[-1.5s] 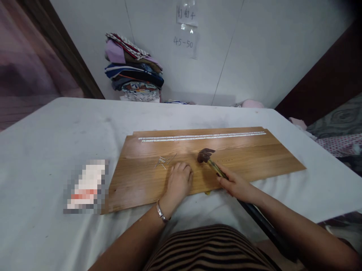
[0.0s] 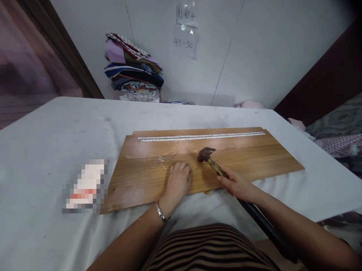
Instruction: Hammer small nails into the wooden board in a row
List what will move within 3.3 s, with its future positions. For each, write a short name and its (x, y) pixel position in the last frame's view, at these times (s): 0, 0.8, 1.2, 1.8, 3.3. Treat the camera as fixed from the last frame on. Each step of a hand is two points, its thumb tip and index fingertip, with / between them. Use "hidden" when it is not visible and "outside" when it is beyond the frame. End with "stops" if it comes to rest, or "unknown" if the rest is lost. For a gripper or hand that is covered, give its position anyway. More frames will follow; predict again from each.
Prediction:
claw hammer with black grip: (222, 172) (221, 172) (221, 172) (221, 173) (216, 154)
left hand: (190, 172)/(190, 176) (190, 173)/(190, 176) (190, 172)/(190, 175) (189, 173)/(190, 175) (201, 148)/(201, 150)
right hand: (214, 176)/(209, 161) (214, 176)/(208, 162) (215, 176)/(208, 162) (214, 177)/(208, 162) (206, 155)/(199, 136)

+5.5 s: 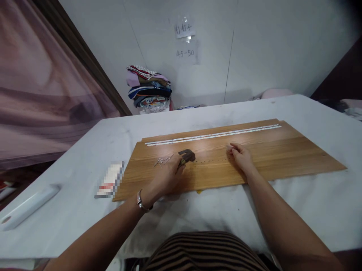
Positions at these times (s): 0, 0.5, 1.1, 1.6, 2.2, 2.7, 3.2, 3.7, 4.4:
left hand: (183, 165)/(190, 160) (183, 165)/(191, 160) (184, 165)/(191, 161) (183, 164)/(187, 164) (184, 165)/(191, 163) (184, 165)/(192, 162) (181, 163)/(182, 166) (184, 166)/(190, 163) (183, 166)/(185, 167)

